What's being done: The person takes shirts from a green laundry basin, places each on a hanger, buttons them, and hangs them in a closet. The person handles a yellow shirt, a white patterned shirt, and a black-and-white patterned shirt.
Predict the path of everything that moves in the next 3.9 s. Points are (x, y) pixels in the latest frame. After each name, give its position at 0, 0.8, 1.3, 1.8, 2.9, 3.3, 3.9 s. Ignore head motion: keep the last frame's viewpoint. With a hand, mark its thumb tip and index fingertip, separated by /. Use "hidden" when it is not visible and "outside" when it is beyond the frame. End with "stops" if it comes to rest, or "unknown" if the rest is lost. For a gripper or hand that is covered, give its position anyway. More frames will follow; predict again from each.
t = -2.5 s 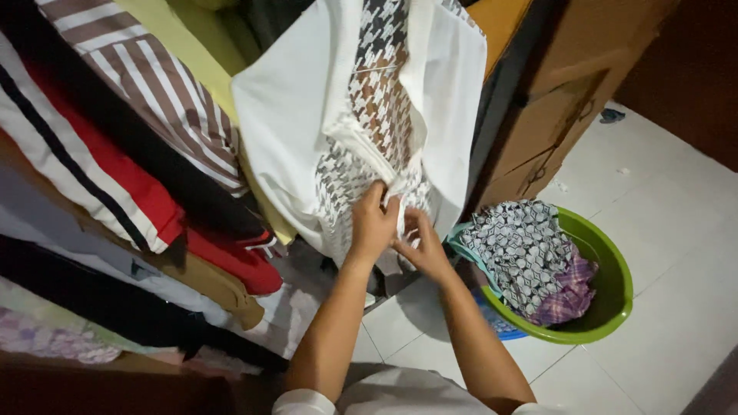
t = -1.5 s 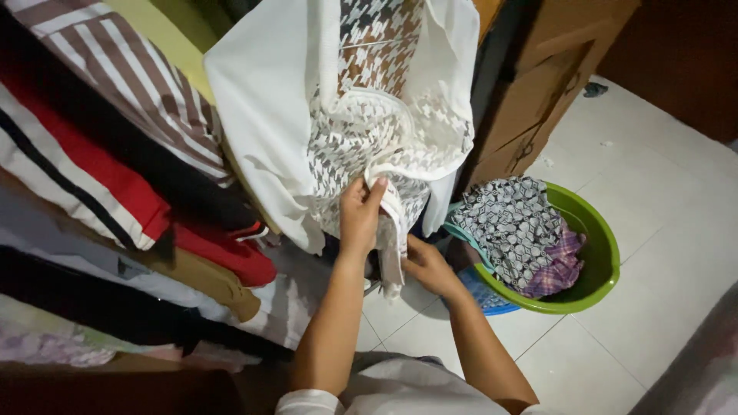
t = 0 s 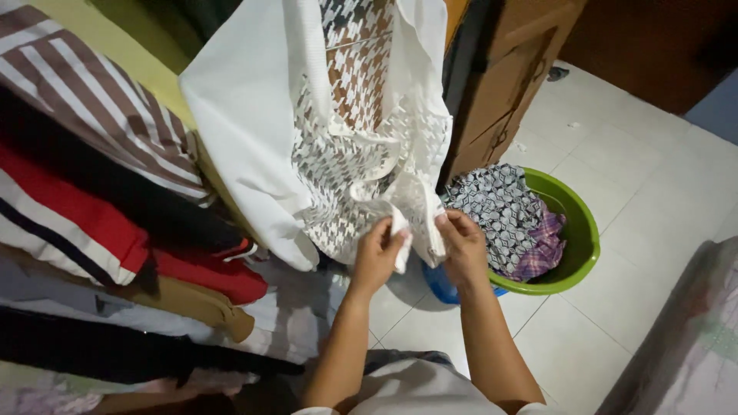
left hand: (405, 231)/(404, 224) (432, 263)/(422, 222) (403, 231)/(410, 223) (412, 235)/(421, 228) (420, 234)/(424, 229) (415, 236)/(422, 228) (410, 240)/(417, 235)
right hand: (441, 219)/(436, 216) (439, 225)/(435, 217) (437, 233)/(435, 228) (442, 234)/(438, 231) (442, 226)/(441, 227) (437, 221)/(436, 221) (429, 229)/(429, 228)

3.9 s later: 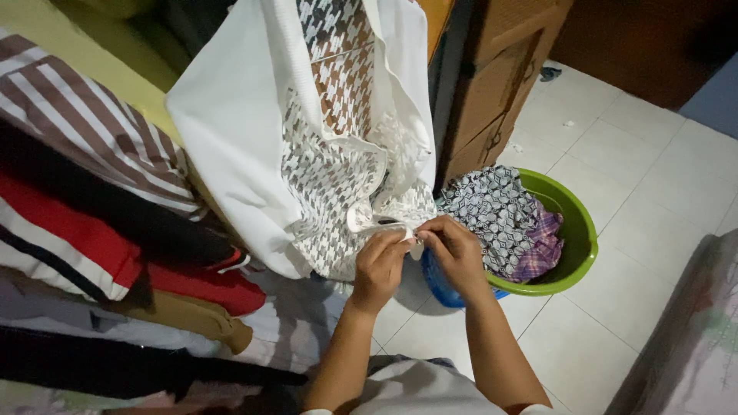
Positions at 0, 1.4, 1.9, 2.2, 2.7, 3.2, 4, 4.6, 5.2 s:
white houndstooth lace shirt: (325, 150) (329, 144) (328, 142) (332, 146) (328, 141) (329, 147) (330, 139) (338, 129) (337, 133)
left hand: (404, 246)/(410, 240) (398, 241)/(403, 239) (404, 233)/(401, 235) (365, 207)/(364, 207) (399, 220)/(399, 216) (402, 224)/(403, 220) (384, 196)/(388, 191) (366, 128)/(365, 114) (258, 47)/(250, 16)
right hand: (422, 233)/(422, 232) (414, 258)/(406, 253) (416, 260)/(404, 247) (411, 281)/(408, 276) (404, 247)/(412, 242) (404, 242)/(416, 243) (392, 227)/(406, 226) (381, 217)/(392, 199) (365, 70)/(386, 54)

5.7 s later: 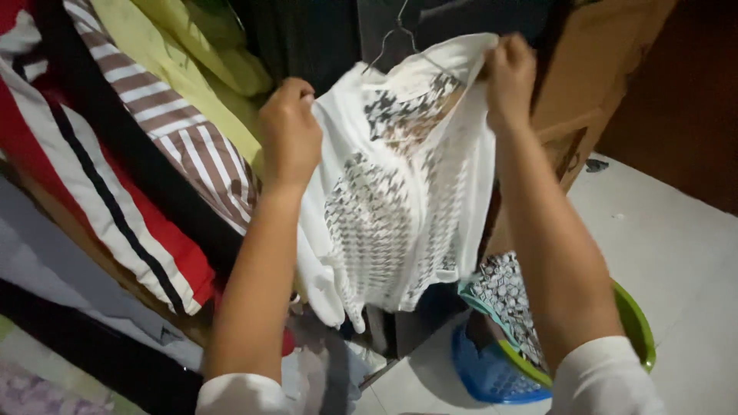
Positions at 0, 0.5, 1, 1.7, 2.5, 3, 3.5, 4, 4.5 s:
white houndstooth lace shirt: (398, 184) (402, 210) (396, 205) (412, 195) (355, 206) (339, 252) (270, 284) (185, 236) (161, 226)
thin wire hanger: (400, 55) (400, 55) (400, 55) (400, 55) (354, 65) (249, 72) (161, 58) hidden hidden
left hand: (307, 99)/(310, 93) (301, 106)/(304, 102) (305, 111)/(305, 115) (313, 125)/(314, 123) (444, 127)/(416, 94) (317, 131)/(300, 90) (139, 71)/(46, 37) (3, 103)/outside (14, 110)/outside
right hand: (495, 45)/(489, 51) (464, 53)/(456, 68) (484, 88)/(481, 85) (478, 73)/(479, 68) (443, 156)/(446, 149) (329, 188)/(330, 162) (256, 176)/(258, 169) (176, 110)/(169, 101) (145, 88)/(138, 79)

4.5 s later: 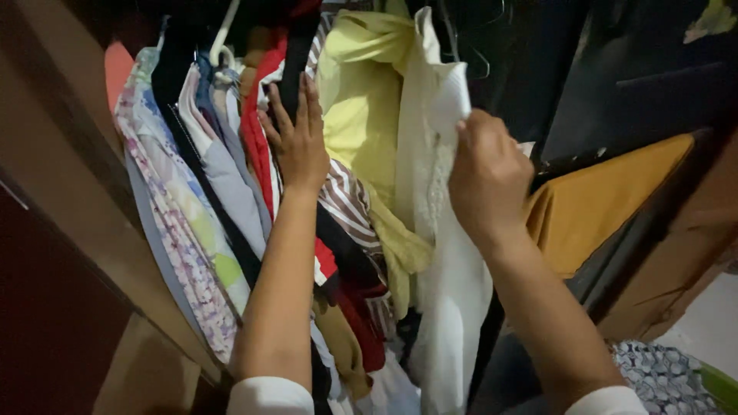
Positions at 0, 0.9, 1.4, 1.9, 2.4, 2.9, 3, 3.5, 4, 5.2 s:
white houndstooth lace shirt: (444, 231) (401, 194) (404, 204) (428, 201) (425, 178) stops
left hand: (313, 123)/(309, 82) (348, 143)/(346, 100) (357, 164)/(345, 127) (362, 201)/(353, 150) (386, 242)/(380, 235) (429, 268)/(422, 243) (448, 272)/(442, 250) (596, 331)/(608, 307) (597, 370)/(606, 346) (632, 397)/(637, 380)
right hand: (465, 127)/(467, 121) (390, 28)/(387, 32) (391, 127)/(388, 89) (429, 198)/(434, 161) (437, 249)/(447, 213) (429, 271)/(435, 243) (448, 273)/(451, 246) (615, 328)/(628, 313) outside/(672, 407) (626, 408)/(647, 394)

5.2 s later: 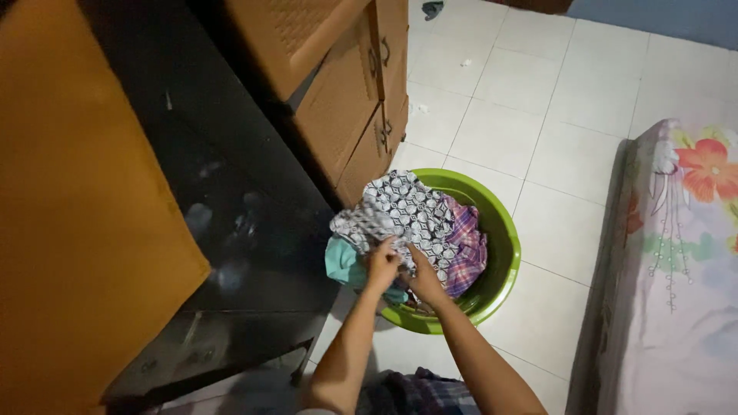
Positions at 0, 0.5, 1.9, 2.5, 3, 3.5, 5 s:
black-and-white patterned shirt: (401, 219) (413, 251) (382, 319) (399, 343) (412, 367) (409, 369) (418, 362)
left hand: (402, 254)/(397, 234) (392, 252)/(399, 231) (376, 311)/(373, 301) (374, 274)/(391, 270) (410, 320)/(404, 305) (402, 310)/(403, 301) (409, 301)/(407, 290)
right hand: (400, 272)/(407, 244) (438, 245)/(435, 224) (420, 256)/(440, 232) (408, 307)/(410, 299) (423, 298)/(421, 290) (419, 298)/(417, 299) (422, 304)/(427, 301)

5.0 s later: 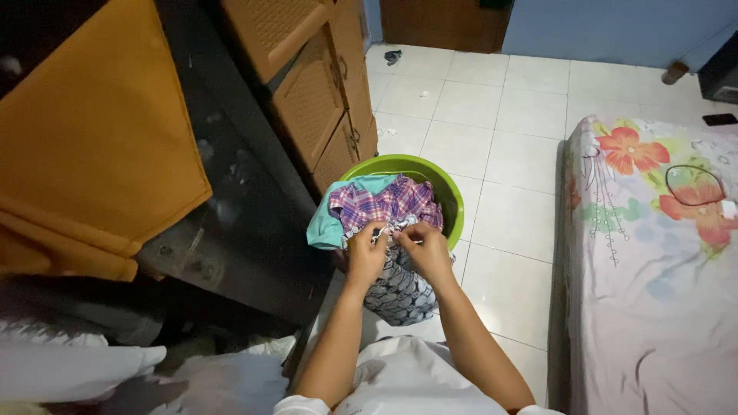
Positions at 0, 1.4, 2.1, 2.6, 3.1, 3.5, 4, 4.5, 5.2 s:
black-and-white patterned shirt: (399, 280) (402, 263) (399, 282) (396, 288) (393, 268) (402, 266) (393, 283) (397, 271) (398, 272)
left hand: (388, 231)/(386, 225) (396, 252)/(394, 238) (393, 237)/(390, 230) (390, 232)/(392, 227) (373, 243)/(373, 240) (395, 252)/(389, 244) (389, 239)/(387, 238) (384, 233)/(384, 224) (394, 243)/(389, 237)
right hand: (399, 233)/(402, 234) (439, 210)/(437, 209) (403, 233)/(403, 234) (401, 229)/(404, 227) (435, 209)/(433, 209) (439, 209)/(437, 207) (391, 238)/(395, 236) (420, 220)/(422, 220) (419, 221)/(423, 217)

